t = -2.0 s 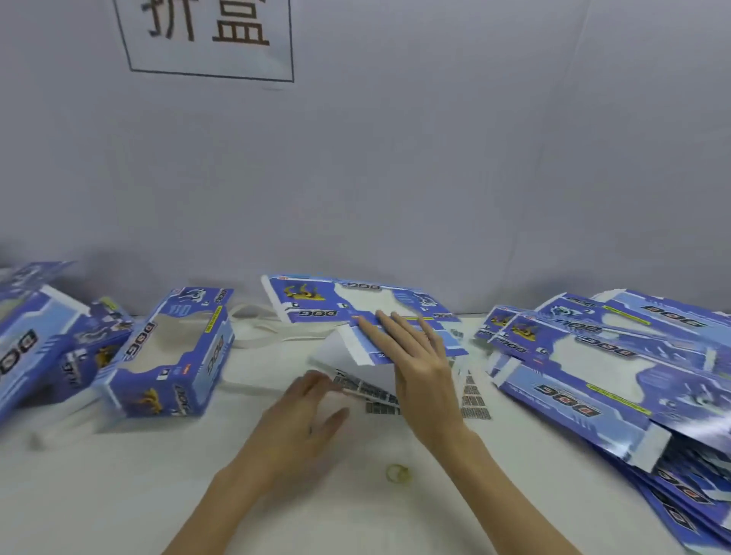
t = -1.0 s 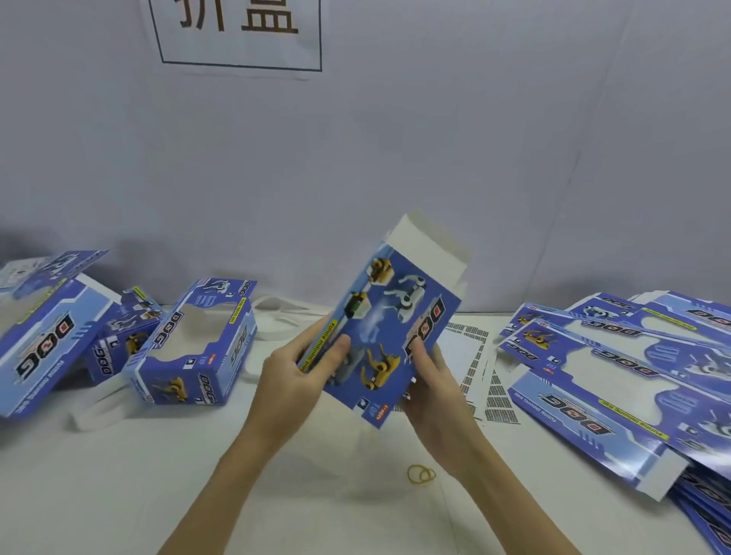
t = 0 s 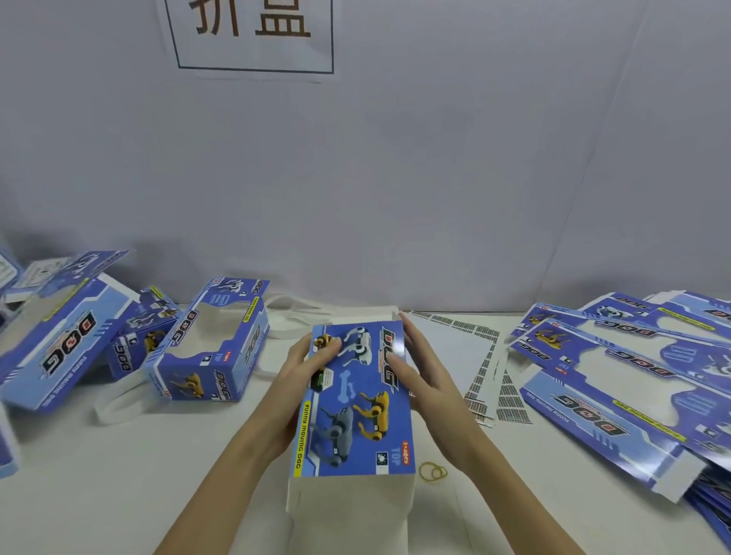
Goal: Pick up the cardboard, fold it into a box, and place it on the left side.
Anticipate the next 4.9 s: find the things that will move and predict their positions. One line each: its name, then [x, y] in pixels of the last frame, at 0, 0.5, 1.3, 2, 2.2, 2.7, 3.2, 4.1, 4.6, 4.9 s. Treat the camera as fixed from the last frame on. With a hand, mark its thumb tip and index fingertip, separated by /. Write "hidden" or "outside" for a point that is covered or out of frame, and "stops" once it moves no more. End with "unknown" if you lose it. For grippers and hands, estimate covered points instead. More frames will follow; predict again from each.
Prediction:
blue DOG toy box: [356, 400] [357, 412] [373, 429] [350, 375] [348, 371] [351, 381] [376, 357] [380, 359] [363, 354] [381, 361]
left hand: [341, 342]/[342, 334] [331, 332]/[340, 339] [353, 347]/[350, 326] [403, 420]/[367, 316] [403, 418]/[368, 314] [413, 428]/[384, 328] [409, 404]/[388, 341] [354, 385]/[350, 349] [367, 345]/[340, 310] [352, 333]/[351, 307]
right hand: [389, 358]/[394, 320] [392, 352]/[397, 331] [411, 350]/[405, 364] [405, 356]/[409, 313] [404, 351]/[406, 319] [412, 350]/[408, 321] [405, 361]/[430, 324] [409, 354]/[435, 311] [392, 362]/[428, 307] [387, 365]/[416, 305]

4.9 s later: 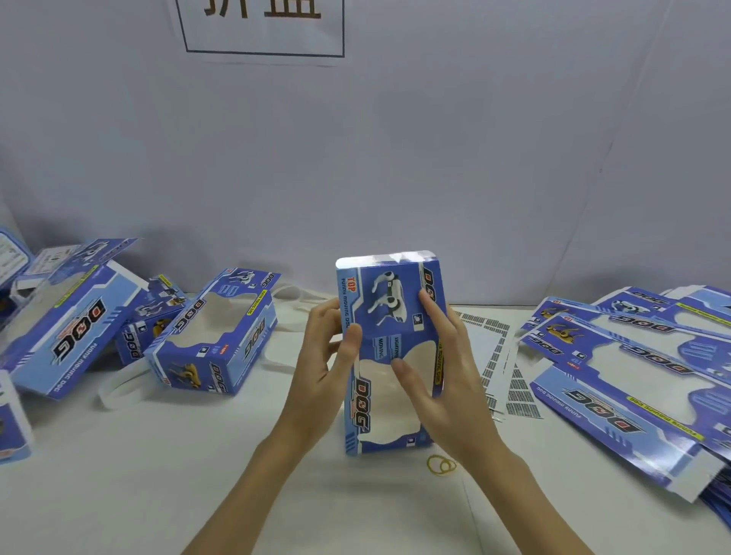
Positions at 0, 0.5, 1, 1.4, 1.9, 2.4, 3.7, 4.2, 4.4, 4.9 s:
blue DOG toy box: [391, 352] [404, 356] [390, 361] [377, 383] [380, 392] [355, 377] [300, 242] [75, 247] stops
blue DOG toy box: [633, 387] [633, 387] [633, 387] [633, 387] [633, 387] [633, 387] [633, 387] [633, 387] [721, 414] [682, 385]
left hand: [363, 324]/[360, 298] [375, 340]/[340, 289] [366, 327]/[336, 288] [373, 348]/[348, 299] [373, 337]/[332, 297] [316, 302]/[314, 300] [288, 331]/[330, 356] [313, 339]/[344, 369] [321, 341]/[351, 373] [323, 339]/[353, 372]
right hand: [397, 357]/[427, 297] [409, 346]/[427, 303] [397, 359]/[417, 326] [420, 343]/[449, 284] [420, 351]/[422, 320] [378, 409]/[384, 349] [349, 295]/[352, 288] [477, 364]/[492, 323] [545, 347]/[610, 325] [572, 318]/[641, 317]

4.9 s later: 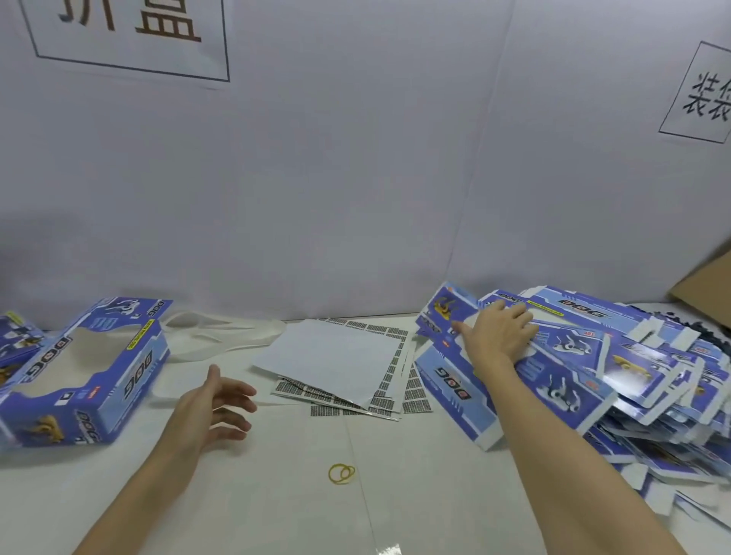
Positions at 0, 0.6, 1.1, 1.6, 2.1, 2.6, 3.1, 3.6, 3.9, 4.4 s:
blue DOG toy box: [508, 366] [232, 363] [199, 337] hidden [167, 400] [153, 441] [168, 385] [174, 387] [147, 432] [134, 433]
left hand: [217, 366]/[254, 396] [275, 394]/[225, 341] [276, 376]/[208, 311] [238, 341]/[241, 336] [235, 357]/[258, 366] [266, 378]/[255, 352] [181, 336]/[199, 316] [225, 356]/[191, 319] [257, 368]/[250, 351] [252, 372]/[232, 347]
right hand: [453, 320]/[502, 314] [319, 366]/[309, 361] [355, 334]/[351, 327] [318, 339]/[324, 317] [301, 381]/[305, 375] [303, 361]/[305, 337] [273, 385]/[288, 329] [308, 387]/[280, 375] [295, 366]/[303, 343] [306, 363]/[318, 347]

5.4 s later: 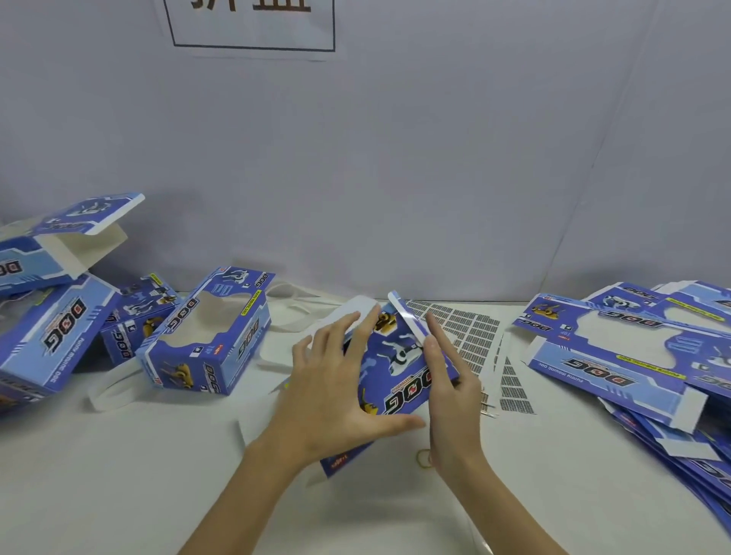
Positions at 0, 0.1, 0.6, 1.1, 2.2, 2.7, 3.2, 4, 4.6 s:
blue DOG toy box: [377, 383] [378, 383] [340, 362] [330, 364] [342, 344] [352, 333] [386, 360] [365, 394] [380, 362]
left hand: [423, 420]/[379, 305] [425, 421]/[380, 305] [409, 422]/[379, 300] [405, 399]/[363, 289] [420, 394]/[388, 300] [337, 332]/[306, 303] [372, 340]/[348, 291] [325, 312]/[301, 277] [328, 314]/[311, 275]
right hand: [429, 338]/[431, 314] [429, 338]/[429, 313] [405, 340]/[412, 298] [393, 348]/[398, 304] [380, 363]/[404, 304] [359, 387]/[365, 333] [416, 345]/[429, 308] [394, 360]/[407, 317] [347, 375]/[411, 306]

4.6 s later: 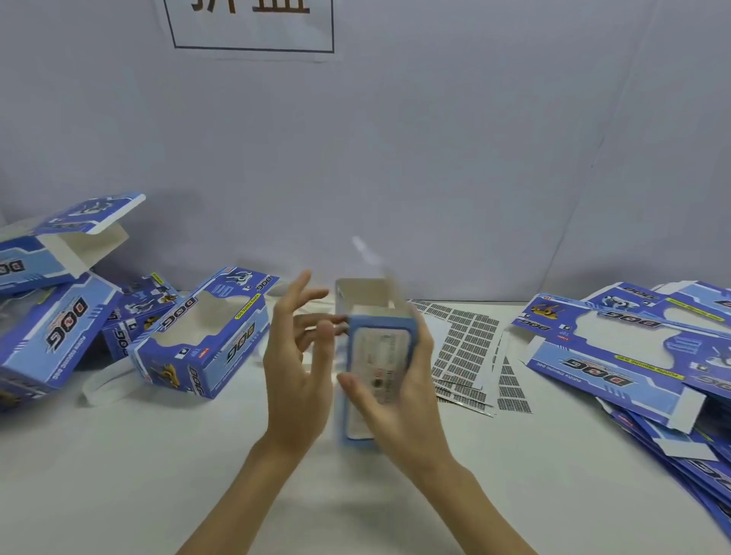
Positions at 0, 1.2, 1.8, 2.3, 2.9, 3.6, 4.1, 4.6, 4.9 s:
blue DOG toy box: [377, 360] [368, 401] [368, 338] [352, 336] [323, 347] [181, 291] stops
blue DOG toy box: [625, 349] [625, 349] [625, 349] [625, 349] [625, 349] [625, 349] [652, 359] [487, 297] [383, 327]
left hand: [324, 313]/[308, 274] [332, 311]/[338, 313] [300, 306]/[280, 297] [323, 317]/[332, 308] [231, 292]/[264, 282] [333, 362]/[348, 376] [340, 362]/[355, 379] [375, 360]/[383, 342] [337, 335]/[344, 324]
right hand: [343, 373]/[408, 304] [409, 344]/[411, 312] [366, 355]/[367, 333] [376, 361]/[390, 323] [377, 370]/[370, 338] [352, 333]/[342, 325] [565, 385]/[582, 332] [480, 340]/[449, 290] [377, 401]/[366, 332]

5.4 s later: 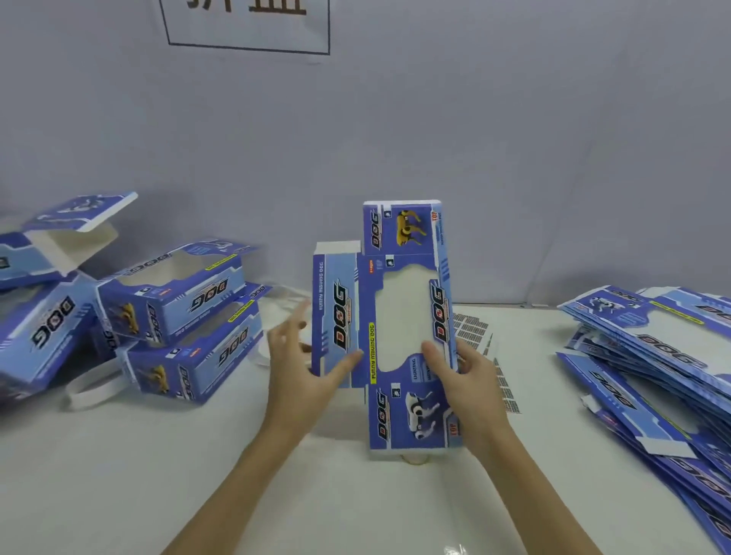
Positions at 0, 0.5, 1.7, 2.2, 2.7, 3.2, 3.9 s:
blue DOG toy box: [391, 323] [329, 309] [387, 359] [368, 356] [344, 385] [340, 377] [373, 325]
left hand: [359, 353]/[306, 298] [347, 326]/[346, 315] [374, 362]/[329, 313] [361, 345]/[337, 292] [349, 333]/[330, 293] [320, 314]/[323, 296] [369, 349]/[345, 296]
right hand: [428, 339]/[428, 340] [351, 389]/[340, 342] [400, 364]/[407, 356] [405, 334]/[435, 293] [381, 346]/[422, 288] [411, 328]/[391, 321] [427, 325]/[439, 297]

